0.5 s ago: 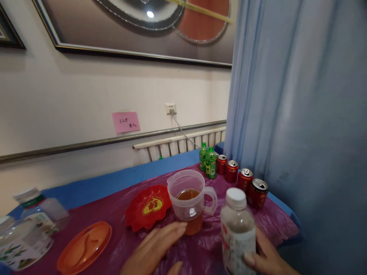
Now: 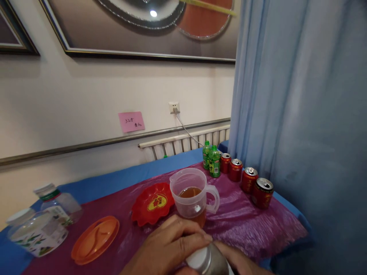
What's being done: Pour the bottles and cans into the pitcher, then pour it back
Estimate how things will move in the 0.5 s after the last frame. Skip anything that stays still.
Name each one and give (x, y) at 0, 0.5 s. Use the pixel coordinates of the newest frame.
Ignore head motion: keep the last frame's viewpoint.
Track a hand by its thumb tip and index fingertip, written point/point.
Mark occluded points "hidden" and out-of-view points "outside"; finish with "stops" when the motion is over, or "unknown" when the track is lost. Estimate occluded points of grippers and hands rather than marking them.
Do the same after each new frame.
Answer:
white-capped bottle with pink-and-white label: (211, 264) (205, 255)
right hand: outside/(194, 258) outside/(196, 241)

